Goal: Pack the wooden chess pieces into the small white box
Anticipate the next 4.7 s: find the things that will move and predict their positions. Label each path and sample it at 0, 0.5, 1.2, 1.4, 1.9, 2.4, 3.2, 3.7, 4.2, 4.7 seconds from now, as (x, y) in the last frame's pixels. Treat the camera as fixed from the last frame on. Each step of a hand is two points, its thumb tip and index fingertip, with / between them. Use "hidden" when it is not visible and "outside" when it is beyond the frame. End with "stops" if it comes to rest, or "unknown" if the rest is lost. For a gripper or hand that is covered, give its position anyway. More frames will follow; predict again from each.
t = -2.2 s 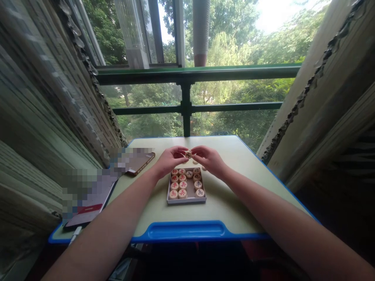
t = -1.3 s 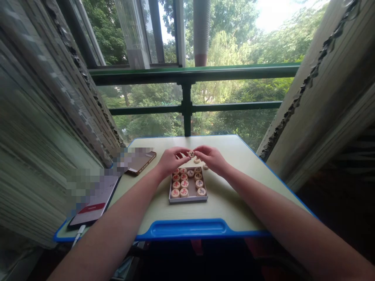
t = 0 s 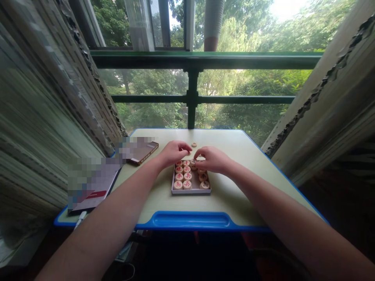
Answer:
round wooden chess piece: (187, 153) (187, 153) (187, 153) (187, 153) (187, 153) (187, 153) (180, 151) (188, 147) (193, 148) (193, 146)
left hand: (186, 153)/(192, 152) (186, 152)/(191, 151) (185, 151)/(191, 151) (185, 151)/(191, 151) (183, 150)/(190, 150) (182, 150)/(188, 149) (181, 151)/(181, 150) (190, 150)/(188, 144) (191, 147)/(192, 143) (193, 150)/(194, 144)
right hand: (194, 164)/(194, 160) (194, 166)/(194, 162) (193, 168)/(191, 158) (195, 169)/(190, 160) (194, 167)/(190, 160) (193, 166)/(193, 162) (204, 151)/(203, 152) (198, 153)/(196, 146) (196, 152)/(195, 147) (199, 147)/(194, 145)

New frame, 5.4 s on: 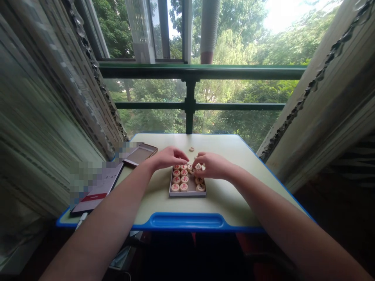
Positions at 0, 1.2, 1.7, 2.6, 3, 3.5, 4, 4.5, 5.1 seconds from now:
right hand: (196, 172)/(193, 169) (191, 176)/(189, 171) (190, 168)/(192, 168) (193, 178)/(192, 177) (192, 176)/(191, 175) (191, 175)/(191, 175) (191, 174)/(192, 172) (194, 166)/(193, 168) (204, 153)/(204, 154)

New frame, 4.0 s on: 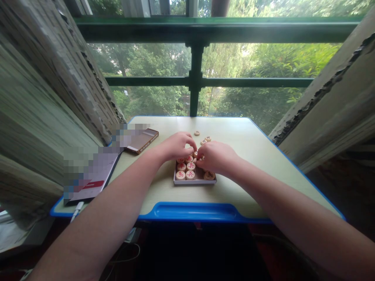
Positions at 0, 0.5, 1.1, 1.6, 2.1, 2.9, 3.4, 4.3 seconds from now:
round wooden chess piece: hidden hidden (215, 148) (215, 148) (215, 148) (213, 149) (213, 148) (204, 145)
left hand: (191, 149)/(197, 152) (192, 148)/(198, 151) (197, 150)/(198, 151) (199, 150)/(198, 151) (195, 146)/(195, 148) (192, 142)/(191, 144) (191, 141)/(191, 144) (198, 143)/(197, 142)
right hand: (199, 161)/(200, 158) (202, 152)/(201, 154) (214, 136)/(213, 138) (219, 137)/(218, 139) (223, 141)/(219, 140) (213, 150)/(212, 146) (213, 149)/(212, 146) (206, 149)/(205, 145)

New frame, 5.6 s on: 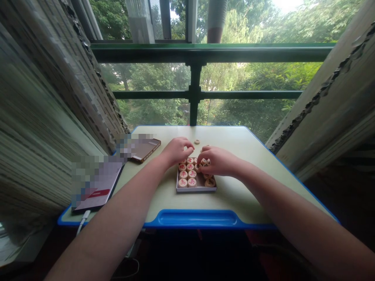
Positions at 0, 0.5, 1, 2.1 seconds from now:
round wooden chess piece: hidden hidden (219, 157) (207, 150)
left hand: (192, 148)/(194, 150) (190, 148)/(193, 150) (195, 170)/(199, 154) (199, 154)/(198, 152)
right hand: (199, 168)/(199, 166) (217, 155)/(215, 151) (219, 158)/(217, 156) (207, 154)/(204, 148)

